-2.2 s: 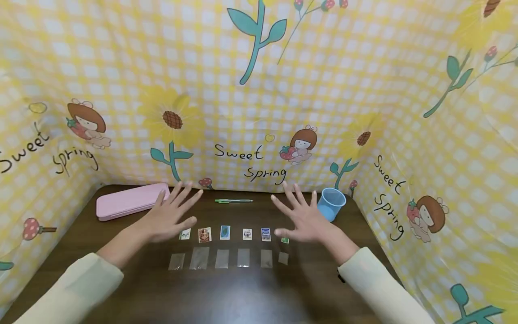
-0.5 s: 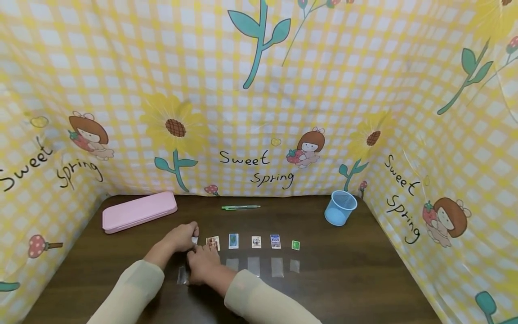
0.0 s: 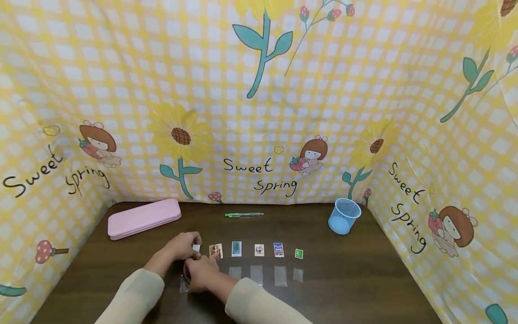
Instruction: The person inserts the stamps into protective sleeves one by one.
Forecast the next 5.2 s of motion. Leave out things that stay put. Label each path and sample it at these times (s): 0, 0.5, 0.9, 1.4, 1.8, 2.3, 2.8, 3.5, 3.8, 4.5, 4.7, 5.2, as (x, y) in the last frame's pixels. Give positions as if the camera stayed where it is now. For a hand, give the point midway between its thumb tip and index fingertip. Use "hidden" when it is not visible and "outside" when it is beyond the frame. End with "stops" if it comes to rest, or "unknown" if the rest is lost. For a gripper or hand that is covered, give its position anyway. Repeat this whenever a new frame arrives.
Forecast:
white stamp with green print: (197, 248) (196, 247) (204, 226) (220, 221) (227, 219) (232, 222) (233, 227) (229, 233) (231, 236) (230, 236) (232, 237) (236, 243)
small clear plastic sleeve: (185, 283) (198, 258) (209, 238) (226, 235) (231, 232) (233, 235) (238, 237) (235, 238) (235, 239) (233, 237) (234, 238) (237, 243)
left hand: (192, 249) (191, 245) (199, 224) (211, 222) (218, 220) (222, 222) (223, 228) (221, 234) (222, 237) (215, 234) (217, 236) (223, 243)
right hand: (182, 281) (186, 269) (205, 243) (222, 235) (227, 233) (227, 234) (231, 234) (230, 238) (229, 239) (230, 241) stops

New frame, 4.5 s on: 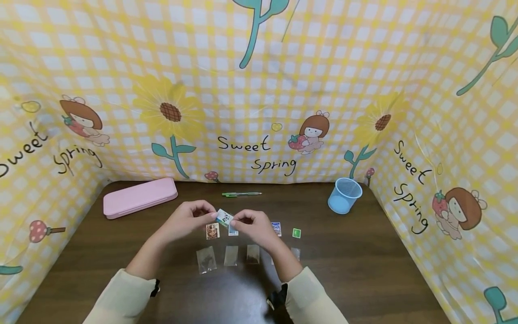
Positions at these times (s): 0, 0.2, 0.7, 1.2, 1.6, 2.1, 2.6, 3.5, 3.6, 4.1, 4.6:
white stamp with green print: (223, 217) (225, 218) (230, 223) (231, 226) (225, 223) (189, 224) (181, 232) hidden hidden hidden hidden
small clear plastic sleeve: (225, 219) (226, 220) (230, 224) (231, 226) (225, 223) (188, 225) (180, 233) hidden hidden hidden hidden
left hand: (209, 215) (211, 217) (216, 224) (217, 227) (215, 217) (182, 217) (173, 224) (194, 217) (199, 218) (208, 225) (205, 223)
right hand: (224, 222) (224, 223) (224, 224) (224, 225) (220, 223) (204, 244) (198, 256) (199, 256) (199, 256) (201, 254) (202, 242)

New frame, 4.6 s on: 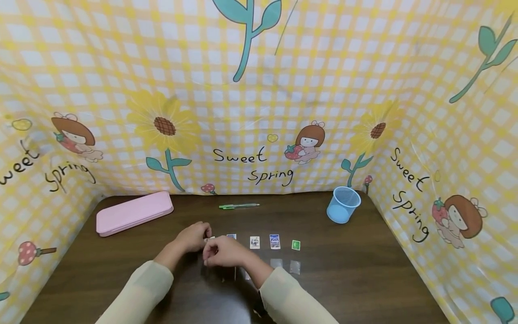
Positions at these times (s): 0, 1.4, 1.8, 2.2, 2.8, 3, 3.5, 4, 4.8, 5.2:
brown portrait stamp: hidden (217, 221) (221, 224) (219, 227) (219, 229) (219, 231) (218, 240) (218, 243) (220, 249) (223, 246)
large clear plastic sleeve: hidden (223, 237) (224, 240) (224, 242) (226, 241) (226, 241) (227, 250) (228, 253) (230, 256) (233, 255)
left hand: (202, 238) (210, 220) (214, 223) (212, 225) (212, 228) (212, 230) (211, 237) (212, 237) (213, 246) (216, 243)
right hand: (199, 259) (221, 238) (221, 240) (221, 240) (222, 239) (223, 240) (223, 246) (226, 247) stops

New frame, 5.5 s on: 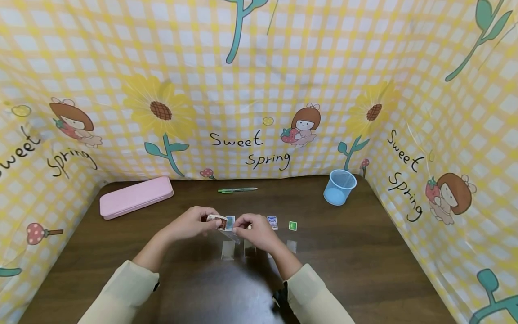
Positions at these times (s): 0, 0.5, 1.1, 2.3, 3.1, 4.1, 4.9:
brown portrait stamp: (218, 221) (217, 223) (219, 227) (222, 217) (233, 223) (201, 222) hidden
large clear plastic sleeve: (229, 232) (229, 234) (230, 235) (230, 227) (232, 228) (202, 225) hidden
left hand: (213, 223) (213, 225) (214, 229) (205, 212) (216, 220) (192, 213) (213, 216)
right hand: (225, 227) (225, 230) (224, 231) (227, 225) (225, 225) (219, 244) (217, 249)

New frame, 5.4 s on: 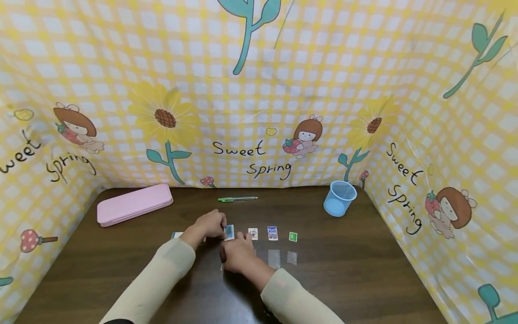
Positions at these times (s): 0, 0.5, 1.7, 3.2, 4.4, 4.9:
teal blue stamp: (229, 232) (230, 234) (226, 213) (233, 217) (231, 225) (230, 227)
narrow clear plastic sleeve: (224, 263) hidden (235, 226) (243, 226) (242, 230) (242, 230)
left hand: (217, 230) (218, 229) (220, 213) (225, 214) (225, 223) (227, 224)
right hand: (217, 262) (217, 261) (232, 229) (238, 226) (236, 230) (236, 231)

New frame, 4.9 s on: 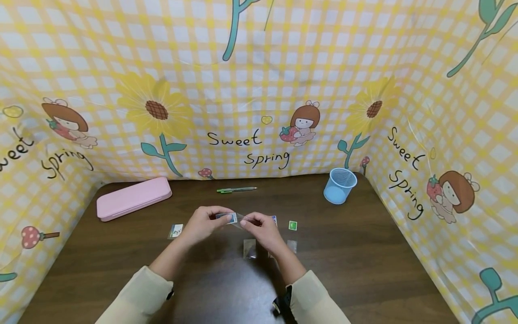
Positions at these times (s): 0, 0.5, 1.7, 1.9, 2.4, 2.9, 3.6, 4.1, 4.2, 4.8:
teal blue stamp: (227, 218) (229, 223) (234, 220) (236, 220) (237, 223) (239, 227) (237, 234) (237, 232) (237, 232) (220, 225)
narrow clear plastic sleeve: (238, 221) (238, 223) (237, 221) (238, 221) (238, 225) (240, 228) (238, 235) (237, 233) (237, 232) (220, 227)
left hand: (225, 215) (225, 219) (218, 219) (220, 219) (223, 222) (224, 226) (224, 233) (223, 231) (223, 230) (213, 217)
right hand: (234, 221) (233, 224) (236, 223) (236, 223) (235, 225) (234, 229) (230, 235) (231, 233) (231, 232) (243, 235)

